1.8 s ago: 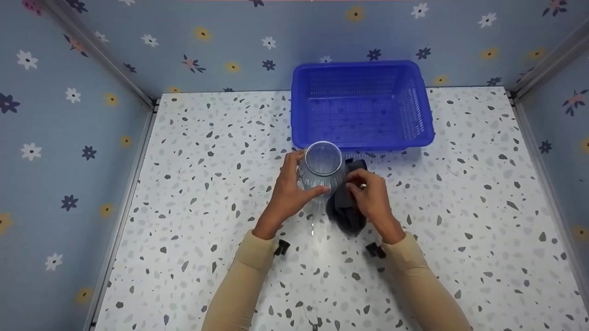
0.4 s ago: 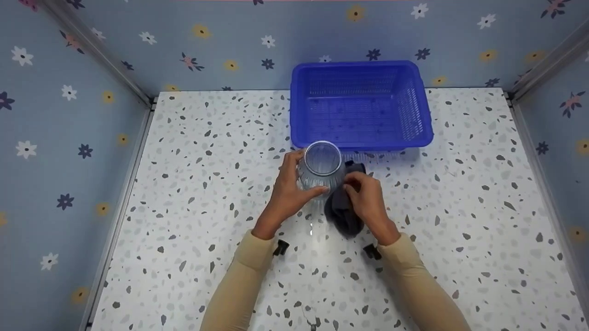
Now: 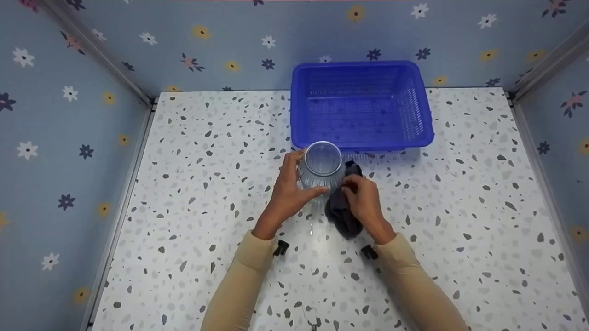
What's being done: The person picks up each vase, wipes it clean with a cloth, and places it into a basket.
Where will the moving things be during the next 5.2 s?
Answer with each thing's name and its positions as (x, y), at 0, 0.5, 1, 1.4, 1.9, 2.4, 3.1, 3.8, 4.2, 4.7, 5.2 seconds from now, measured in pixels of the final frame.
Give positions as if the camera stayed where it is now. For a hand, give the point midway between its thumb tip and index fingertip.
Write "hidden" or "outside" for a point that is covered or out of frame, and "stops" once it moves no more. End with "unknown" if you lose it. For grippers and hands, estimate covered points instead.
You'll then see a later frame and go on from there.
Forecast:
dark grey cloth: (343, 201) (348, 190) (348, 182) (348, 182) (346, 194) (344, 199) (349, 182) stops
right hand: (336, 181) (342, 170) (340, 162) (340, 162) (341, 174) (336, 181) (341, 163) stops

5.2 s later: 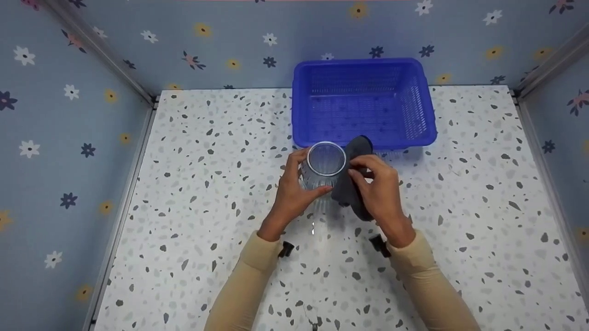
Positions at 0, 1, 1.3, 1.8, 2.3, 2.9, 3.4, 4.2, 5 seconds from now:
dark grey cloth: (351, 178) (349, 197) (348, 197) (352, 182) (353, 177) (351, 186) (349, 194) (352, 179) (352, 185)
right hand: (343, 162) (341, 178) (341, 177) (347, 165) (344, 162) (346, 169) (341, 177) (346, 162) (347, 167)

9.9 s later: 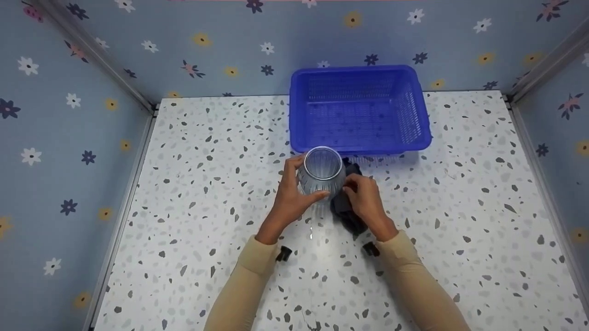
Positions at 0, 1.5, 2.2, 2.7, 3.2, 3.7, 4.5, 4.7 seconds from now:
dark grey cloth: (347, 200) (349, 191) (346, 200) (349, 182) stops
right hand: (337, 181) (342, 172) (338, 181) (341, 164) stops

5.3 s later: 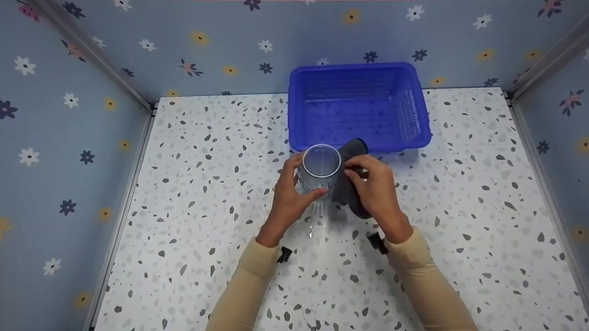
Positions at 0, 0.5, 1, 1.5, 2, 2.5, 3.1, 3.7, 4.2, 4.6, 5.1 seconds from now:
dark grey cloth: (348, 178) (348, 185) (347, 195) (348, 185) (347, 179) (348, 182) (347, 195) (347, 192) (348, 179) (347, 178) (349, 183)
right hand: (338, 163) (341, 167) (338, 176) (341, 168) (338, 163) (340, 165) (337, 176) (339, 173) (340, 161) (338, 162) (341, 167)

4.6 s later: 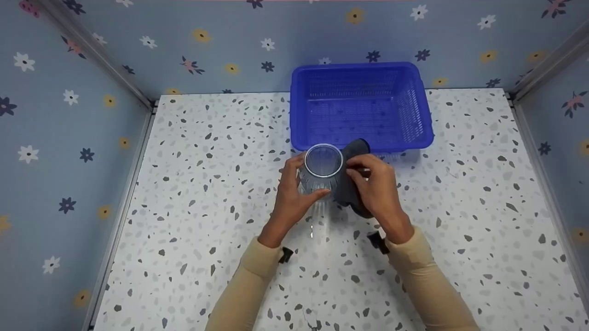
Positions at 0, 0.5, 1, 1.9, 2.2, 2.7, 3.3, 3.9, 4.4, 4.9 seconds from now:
dark grey cloth: (350, 178) (351, 184) (349, 195) (351, 180) (350, 181) (350, 193) (348, 197) (350, 180) (349, 181) (350, 192)
right hand: (340, 162) (343, 167) (339, 177) (341, 162) (341, 161) (342, 173) (338, 177) (342, 162) (341, 162) (341, 173)

